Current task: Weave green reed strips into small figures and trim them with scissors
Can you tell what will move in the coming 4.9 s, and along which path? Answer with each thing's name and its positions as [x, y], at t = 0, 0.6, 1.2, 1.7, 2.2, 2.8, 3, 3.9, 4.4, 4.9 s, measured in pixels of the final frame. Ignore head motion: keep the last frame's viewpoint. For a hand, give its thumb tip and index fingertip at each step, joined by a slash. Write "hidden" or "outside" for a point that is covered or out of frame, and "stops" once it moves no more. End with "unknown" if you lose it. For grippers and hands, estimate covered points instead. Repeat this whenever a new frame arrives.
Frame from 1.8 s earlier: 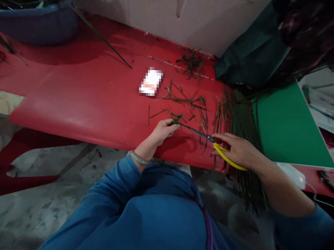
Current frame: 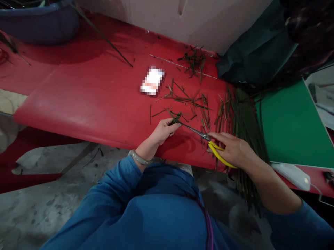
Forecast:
scissors with yellow and red handles: [210, 140] [208, 138] [208, 136] [207, 135] [208, 135] [208, 138] [211, 139] [189, 110] [196, 110] [191, 115]
left hand: [182, 124]/[178, 127] [182, 124]/[177, 128] [181, 123]/[177, 127] [182, 125]/[179, 127] [176, 118]/[177, 124] [180, 124]/[177, 127] [180, 125]/[176, 129] [176, 124]/[172, 133] [179, 120]/[178, 125] [176, 119]/[172, 123]
right hand: [209, 148]/[207, 134] [208, 145]/[208, 132] [210, 142]/[208, 130] [209, 140]/[204, 131] [210, 141]/[206, 130] [209, 144]/[208, 132] [211, 145]/[209, 133] [181, 116]/[185, 110] [185, 117]/[191, 107] [183, 122]/[187, 112]

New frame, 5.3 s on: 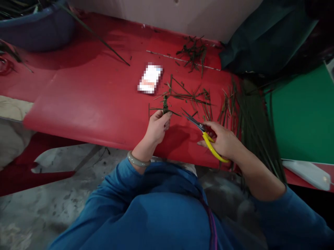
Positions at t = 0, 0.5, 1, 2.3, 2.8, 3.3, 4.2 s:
scissors with yellow and red handles: [206, 133] [216, 127] [216, 132] [208, 145] [209, 144] [207, 142] [189, 124]
small woven green reed figure: [165, 108] [186, 102] [182, 107] [173, 122] [174, 121] [172, 117] [161, 111]
left hand: [172, 112]/[167, 117] [192, 108]/[185, 113] [188, 113]/[182, 118] [179, 131]/[177, 132] [176, 128]/[173, 129] [173, 124]/[170, 126] [164, 116]/[161, 120]
right hand: [198, 140]/[201, 124] [213, 134]/[212, 121] [211, 140]/[211, 125] [204, 153]/[204, 136] [206, 153]/[205, 136] [202, 153]/[202, 135] [193, 131]/[192, 121]

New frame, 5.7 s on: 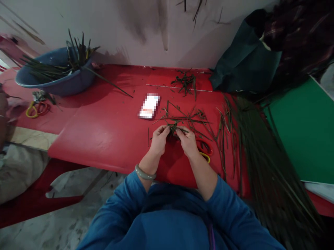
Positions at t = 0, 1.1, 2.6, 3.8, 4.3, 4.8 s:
left hand: [171, 127]/[170, 128] [173, 131]/[174, 129] [174, 131]/[174, 129] [177, 133]/[177, 135] [176, 132]/[175, 133] [175, 132]/[174, 133]
right hand: [176, 130]/[174, 129] [177, 130]/[174, 130] [175, 134]/[175, 137] [177, 132]/[176, 132] stops

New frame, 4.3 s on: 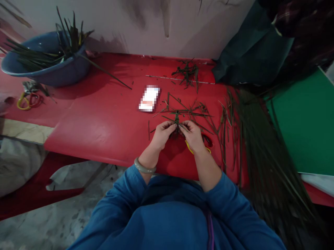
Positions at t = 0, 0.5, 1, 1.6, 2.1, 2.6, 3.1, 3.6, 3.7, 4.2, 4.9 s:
scissors with yellow and red handles: [204, 142] [204, 142] [204, 142] [204, 142] [204, 142] [204, 142] [204, 142] [204, 142] [204, 142] [204, 142] [192, 142]
small woven green reed figure: [177, 122] [176, 122] [175, 122] [179, 122] [178, 123] [179, 122] [178, 122] [178, 122] [178, 122] [175, 121] [170, 118]
right hand: [179, 126]/[179, 126] [177, 127]/[179, 125] [180, 125]/[180, 120] [182, 124]/[182, 124] [176, 128]/[177, 126] [179, 127]/[179, 127] [179, 127]/[178, 125] [178, 129]/[178, 129] [178, 129]/[178, 129] [179, 127]/[179, 124] [202, 152]/[200, 142]

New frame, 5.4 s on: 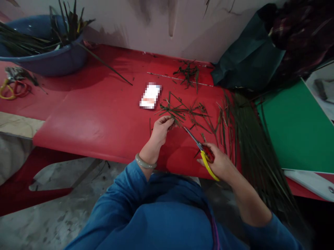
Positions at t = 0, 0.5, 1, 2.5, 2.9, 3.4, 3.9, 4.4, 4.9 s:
scissors with yellow and red handles: [202, 149] [196, 146] [194, 143] [195, 143] stops
left hand: [174, 119]/[173, 118] [176, 120]/[173, 120] [177, 122]/[175, 122] [180, 125]/[178, 122] [179, 124]/[178, 120] [177, 121]/[175, 118] [176, 121]/[174, 118] stops
right hand: [200, 158]/[201, 144] [193, 155]/[196, 141] [194, 151]/[195, 139] stops

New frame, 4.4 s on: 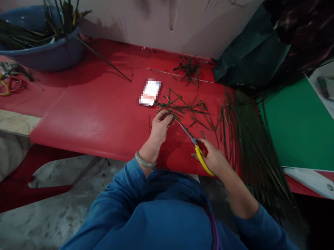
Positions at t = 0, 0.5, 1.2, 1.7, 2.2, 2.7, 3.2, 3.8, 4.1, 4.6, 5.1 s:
left hand: [173, 116]/[170, 113] [175, 117]/[172, 115] [176, 117]/[172, 116] [176, 117]/[173, 116] [175, 118]/[173, 116] [177, 118]/[174, 117] [177, 118]/[174, 117] [178, 119]/[175, 118] [178, 119]/[175, 117] [180, 120]/[177, 118] [178, 118]/[178, 121]

